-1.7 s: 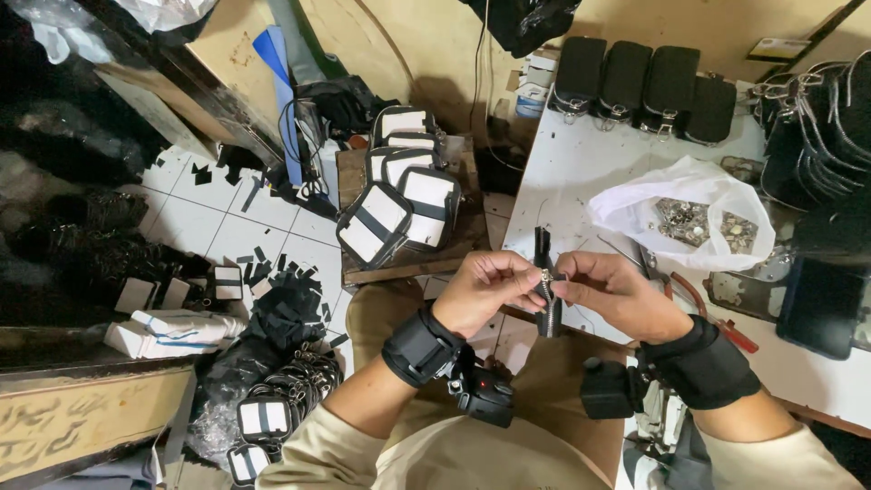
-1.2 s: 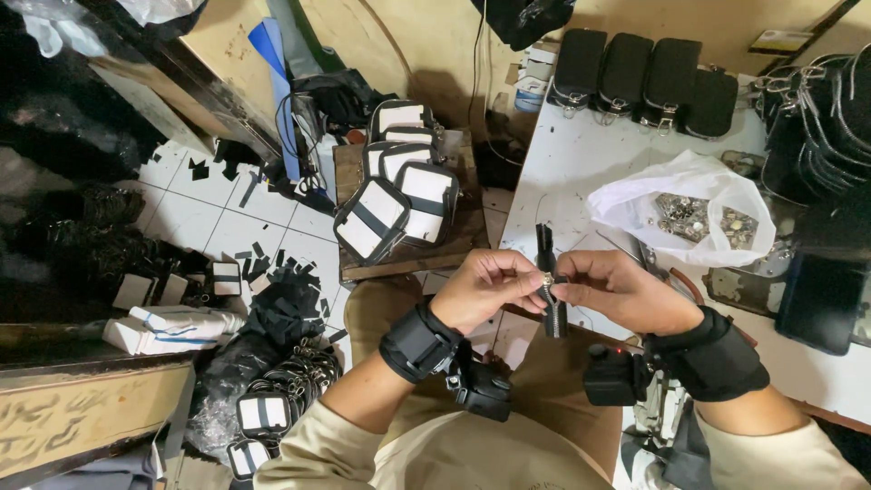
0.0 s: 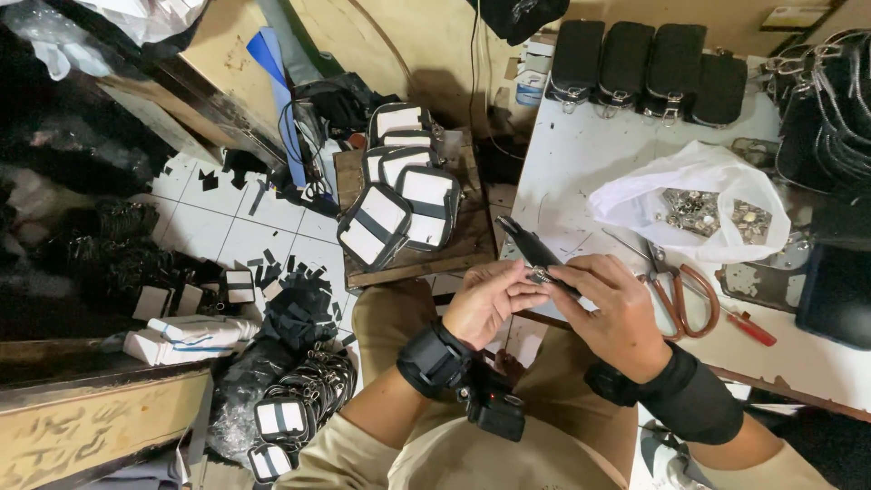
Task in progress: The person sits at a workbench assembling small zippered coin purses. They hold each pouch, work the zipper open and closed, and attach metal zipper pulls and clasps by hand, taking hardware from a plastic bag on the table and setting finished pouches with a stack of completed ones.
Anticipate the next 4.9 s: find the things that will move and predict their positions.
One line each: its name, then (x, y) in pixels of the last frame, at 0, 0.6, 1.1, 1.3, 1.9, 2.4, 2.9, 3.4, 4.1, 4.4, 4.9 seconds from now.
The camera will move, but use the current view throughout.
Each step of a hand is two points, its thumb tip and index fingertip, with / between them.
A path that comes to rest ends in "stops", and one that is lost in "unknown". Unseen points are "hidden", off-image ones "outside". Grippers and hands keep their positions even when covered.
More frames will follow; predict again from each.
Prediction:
black zippered coin purse: (536, 253) (534, 258) (547, 259) (547, 258) (547, 252) (563, 296) (559, 297) (563, 301) (547, 295) (543, 291) (539, 287)
left hand: (524, 263)/(536, 273) (540, 275)/(545, 281) (543, 277)/(549, 287) (542, 278)/(546, 284) (540, 274)/(545, 284) (553, 285)/(553, 288) (560, 291)/(558, 295) (556, 294)/(556, 279) (544, 256)/(545, 264) (540, 255)/(538, 267) (532, 256)/(534, 263)
right hand: (551, 282)/(551, 273) (559, 290)/(556, 283) (559, 292)/(561, 285) (562, 291)/(560, 283) (553, 290)/(552, 283) (562, 295)/(559, 284) (559, 297)/(558, 291) (559, 290)/(563, 278) (664, 282)/(662, 266) (674, 273)/(679, 258) (681, 267)/(677, 247)

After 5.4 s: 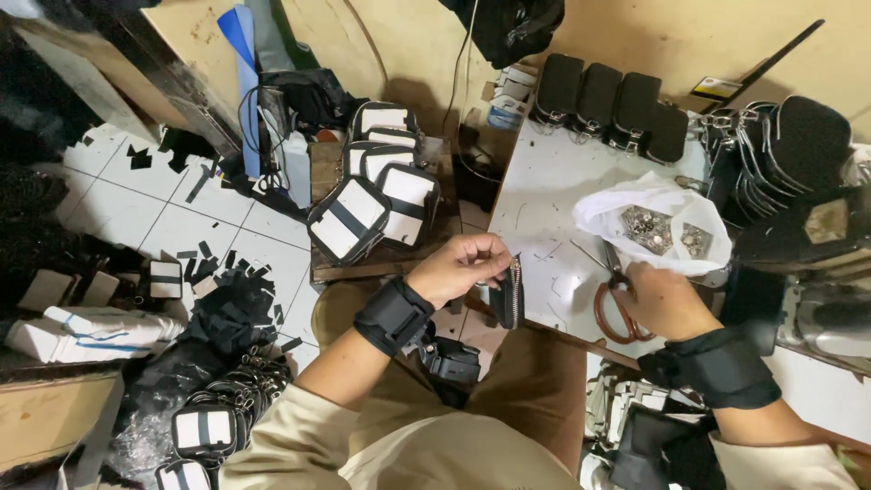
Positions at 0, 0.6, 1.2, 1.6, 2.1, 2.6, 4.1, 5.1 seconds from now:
black zippered coin purse: (508, 293) (502, 292) (507, 294) (509, 293) (511, 301) (511, 304) (502, 277) (468, 256)
red-handled screwdriver: (599, 263) (614, 282) (615, 286) (766, 332) (656, 309) (647, 307) (623, 317) (591, 264)
scissors with brown handles: (616, 289) (596, 280) stops
left hand: (509, 259)/(510, 265) (506, 258)/(506, 264) (509, 263)/(508, 268) (513, 262)/(510, 270) (515, 271)/(512, 279) (518, 272)/(515, 284) (517, 265)/(495, 263) (502, 298)/(475, 246)
right hand: (621, 293)/(633, 282) (629, 290)/(623, 273) (625, 312)/(625, 298) (678, 299)/(673, 301) (642, 309)/(617, 289) (632, 305)/(598, 289) (609, 312)/(578, 303) (616, 281)/(597, 269)

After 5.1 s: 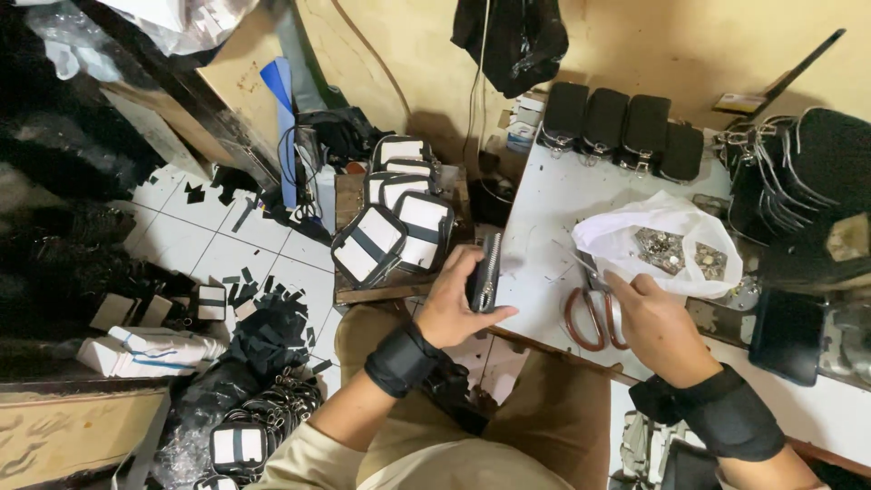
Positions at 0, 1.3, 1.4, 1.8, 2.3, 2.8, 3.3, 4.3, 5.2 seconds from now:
black zippered coin purse: (485, 274) (490, 299) (495, 303) (498, 310) (494, 313) (502, 359) (495, 372) (481, 354) (476, 348)
red-handled screwdriver: (606, 283) (687, 313) stops
left hand: (516, 315)/(491, 264) (518, 315)/(487, 272) (523, 318)/(490, 276) (533, 325)/(497, 281) (526, 336)/(496, 287) (545, 393)/(506, 329) (534, 386)/(494, 334) (516, 368)/(484, 319) (511, 353)/(479, 312)
right hand: (638, 303)/(619, 291) (492, 273)/(488, 254) (497, 269)/(494, 255) (496, 273)/(492, 260) (491, 274)/(487, 266) (502, 305)/(497, 291) (492, 349)/(477, 327) (483, 331)/(483, 308) (475, 326)/(475, 315)

